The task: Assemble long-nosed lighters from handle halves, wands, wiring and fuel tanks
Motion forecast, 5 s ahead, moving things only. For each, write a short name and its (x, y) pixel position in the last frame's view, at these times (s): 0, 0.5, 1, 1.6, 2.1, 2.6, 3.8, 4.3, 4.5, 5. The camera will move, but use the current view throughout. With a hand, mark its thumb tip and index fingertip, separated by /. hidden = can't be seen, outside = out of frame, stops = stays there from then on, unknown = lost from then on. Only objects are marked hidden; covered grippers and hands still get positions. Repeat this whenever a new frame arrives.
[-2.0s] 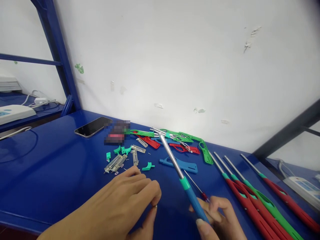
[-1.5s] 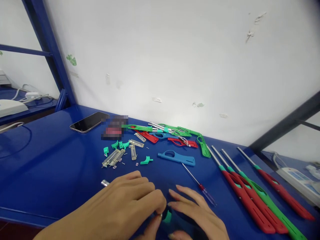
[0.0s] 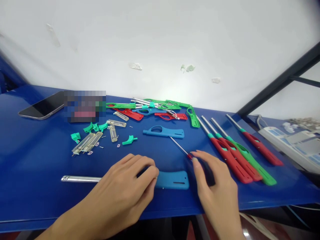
blue long-nosed lighter: (160, 179) (158, 179) (157, 179) (155, 179) (163, 182) (138, 179) (143, 178) (140, 180) stops
screwdriver with purple and red handle: (190, 155) (199, 160) (191, 175) (188, 175) (206, 185) hidden (226, 158) (216, 165) (232, 170) (218, 164)
tiny screw: hidden (152, 169) (153, 168) (152, 167) (161, 179) hidden hidden hidden hidden hidden
left hand: (152, 175)/(158, 179) (149, 168)/(155, 179) (148, 167)/(153, 176) (148, 168)/(149, 176) (155, 177)/(158, 184) (189, 180)/(191, 186) (191, 179)/(192, 183) (186, 186)/(195, 177) (186, 186)/(192, 184) (186, 185)/(194, 179)
right hand: (194, 162)/(192, 155) (203, 163)/(204, 158) (196, 176)/(195, 178) (194, 177)/(192, 179) (212, 192)/(222, 181) unknown

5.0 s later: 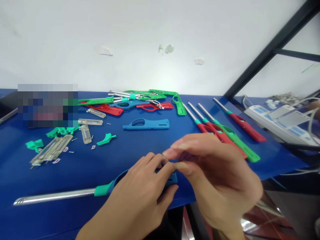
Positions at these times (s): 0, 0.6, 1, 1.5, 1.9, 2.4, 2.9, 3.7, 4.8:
blue long-nosed lighter: (115, 183) (114, 184) (114, 185) (114, 184) (114, 185) (114, 185) (114, 184) (111, 186) (138, 178)
screwdriver with purple and red handle: (186, 158) (192, 166) (195, 168) (192, 162) (192, 156) (190, 166) (190, 166) (189, 167) hidden
left hand: (169, 178)/(178, 170) (173, 179)/(180, 175) (170, 180)/(178, 175) (170, 180)/(178, 171) (170, 179)/(178, 173) (171, 179)/(177, 174) (170, 178)/(177, 176) (168, 178)/(176, 158) (135, 184)/(146, 168)
right hand: (179, 160)/(185, 144) (184, 169)/(177, 161) (206, 172)/(195, 158) (193, 157)/(193, 141) (195, 153)/(197, 130) (194, 156)/(188, 148) (194, 167)/(187, 161) (202, 159)/(194, 162) (166, 170)/(172, 189)

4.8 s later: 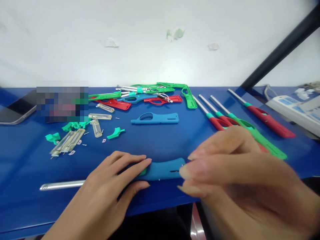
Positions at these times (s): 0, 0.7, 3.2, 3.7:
blue long-nosed lighter: (147, 172) (155, 172) (152, 167) (153, 166)
screwdriver with purple and red handle: hidden (217, 152) (222, 152) (214, 146)
left hand: (145, 177)/(155, 162) (159, 178)/(163, 164) (154, 171)/(160, 157) (154, 172)/(160, 157)

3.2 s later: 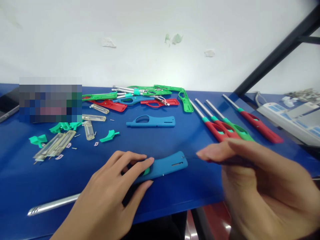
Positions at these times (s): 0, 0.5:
screwdriver with purple and red handle: (220, 160) (212, 153)
right hand: (217, 154)/(224, 141) (214, 148)/(236, 126)

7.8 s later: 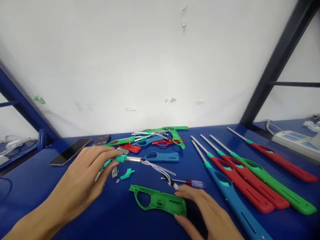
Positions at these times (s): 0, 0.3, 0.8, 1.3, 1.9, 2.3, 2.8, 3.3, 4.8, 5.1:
green handle half: (159, 201) (156, 212) (156, 212) (157, 211) (148, 213) (152, 210) (150, 211) (152, 211) (149, 210) (149, 209)
metal wand with teal collar and wires: (127, 159) (123, 199) (123, 202) (121, 204) (131, 204) (133, 203) (133, 205) (136, 205) (134, 207) (133, 205)
left hand: (117, 164)/(124, 154) (109, 204)/(118, 193) (111, 208)/(119, 196) (112, 208)/(115, 202) (123, 207)/(129, 204) (124, 208)/(132, 203) (123, 212)/(133, 204) (126, 212)/(132, 202) (120, 208)/(128, 204) (120, 207)/(127, 202)
right hand: (184, 212)/(178, 185) (182, 216)/(175, 186) (181, 215)/(172, 200) (182, 216)/(173, 196) (153, 200)/(148, 197) (159, 198)/(151, 198) (156, 202)/(151, 203) (161, 198)/(154, 201) (155, 211)/(147, 207) (153, 210)/(145, 201)

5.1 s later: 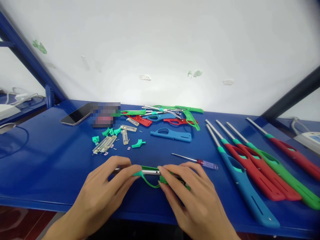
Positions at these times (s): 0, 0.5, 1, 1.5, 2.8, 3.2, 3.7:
green handle half: (162, 178) (166, 179) (164, 180) (162, 180) (149, 179) stops
metal wand with teal collar and wires: (145, 172) (147, 171) (148, 172) (146, 172) (133, 169) stops
left hand: (132, 171)/(138, 168) (136, 172)/(140, 166) (136, 175)/(142, 169) (135, 174)/(142, 168) (120, 169)/(135, 167) (114, 169)/(134, 167) (115, 171)/(136, 165)
right hand: (166, 180)/(158, 171) (168, 177)/(166, 160) (172, 175)/(165, 174) (169, 177)/(162, 175) (157, 170)/(142, 174) (157, 166)/(144, 171) (157, 168)/(143, 171)

